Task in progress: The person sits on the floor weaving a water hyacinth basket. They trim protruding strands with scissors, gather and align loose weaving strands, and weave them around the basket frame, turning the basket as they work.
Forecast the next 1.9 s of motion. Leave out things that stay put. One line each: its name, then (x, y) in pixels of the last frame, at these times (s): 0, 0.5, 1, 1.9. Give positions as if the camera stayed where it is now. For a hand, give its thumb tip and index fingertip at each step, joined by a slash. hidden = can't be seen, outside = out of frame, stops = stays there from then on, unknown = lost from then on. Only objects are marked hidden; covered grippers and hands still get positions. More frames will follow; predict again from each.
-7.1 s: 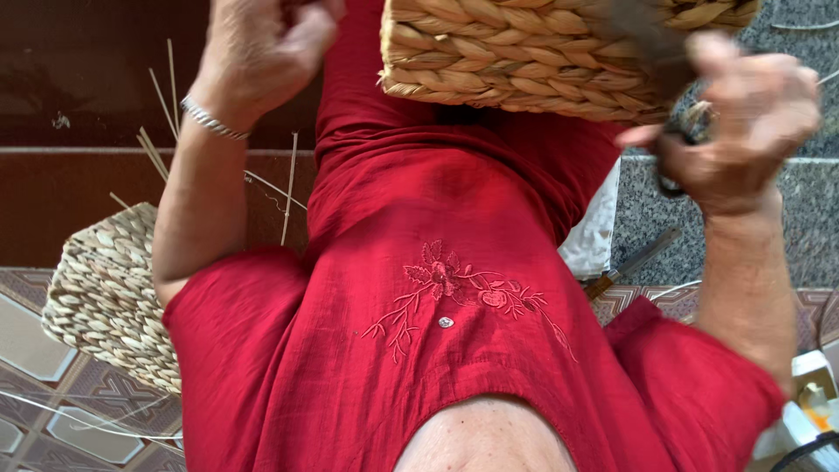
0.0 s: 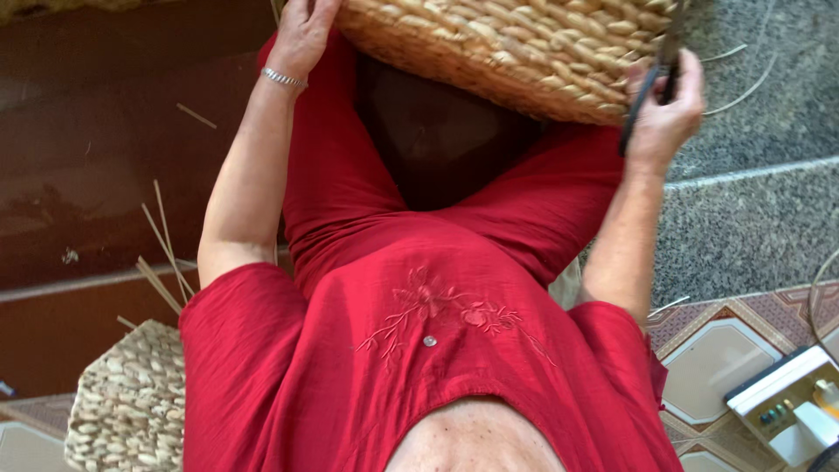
unfinished woven basket with yellow frame: (511, 46) outside (422, 35) (462, 95)
large black-handled scissors: (662, 66) (653, 36) (611, 64) (682, 162)
right hand: (636, 49)/(680, 36) (657, 37)/(647, 19) (622, 57)/(624, 35) (643, 208)/(716, 152)

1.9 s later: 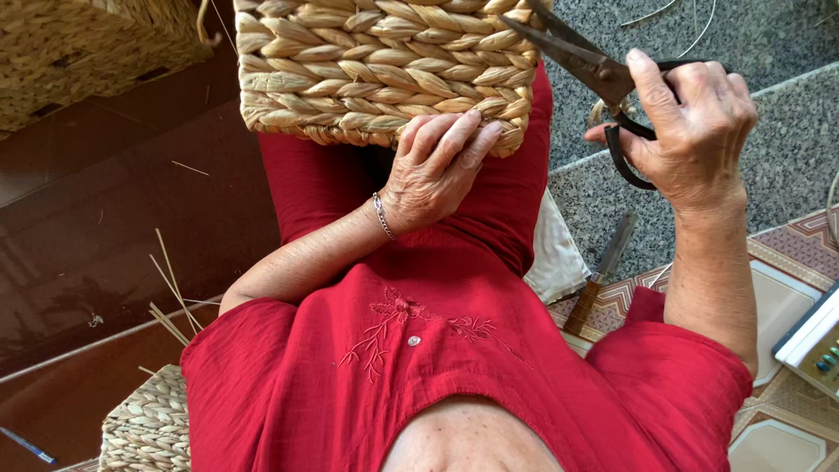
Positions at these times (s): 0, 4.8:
unfinished woven basket with yellow frame: (387, 66) (405, 131)
large black-handled scissors: (613, 85) (587, 244)
left hand: (474, 155)/(495, 126) (251, 87)/(255, 101)
right hand: (592, 140)/(641, 67) (509, 183)/(549, 110)

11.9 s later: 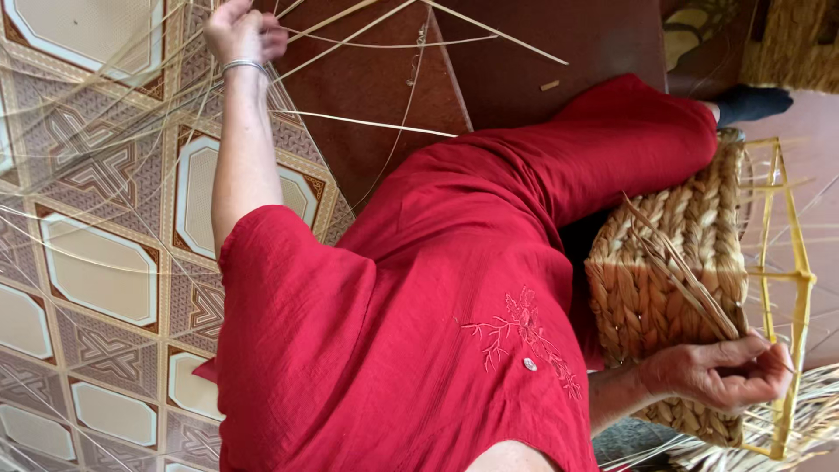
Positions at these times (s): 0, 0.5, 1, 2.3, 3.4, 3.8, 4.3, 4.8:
bundle of long thin weaving strands: (197, 85) (197, 85) (197, 85) (310, 117) (555, 300) (590, 324) outside outside

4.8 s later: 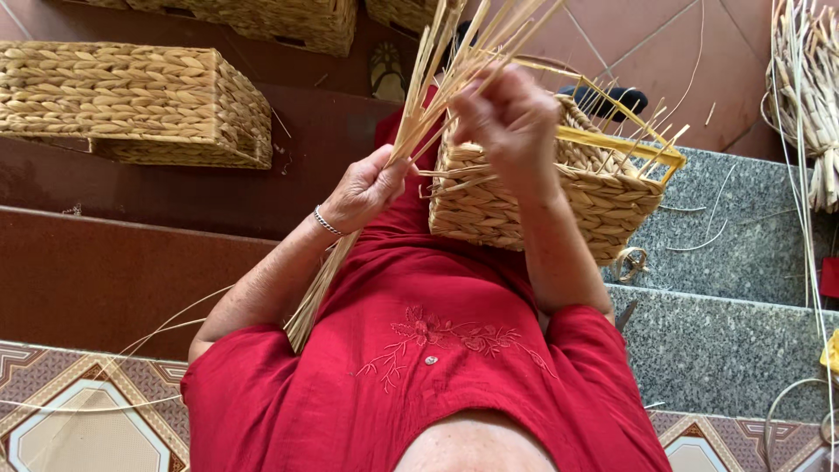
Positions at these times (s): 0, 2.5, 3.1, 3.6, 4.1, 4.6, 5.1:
bundle of long thin weaving strands: (387, 168) (342, 181) (245, 134) (303, 153) (292, 152) (259, 154) (275, 156)
left hand: (404, 166)/(413, 174) (416, 209)/(424, 187) (376, 136)/(392, 133) (405, 149)/(412, 148) (396, 138)/(402, 143) (387, 133)/(398, 140) (399, 136)/(408, 134)
right hand: (465, 87)/(466, 82) outside outside outside outside outside outside

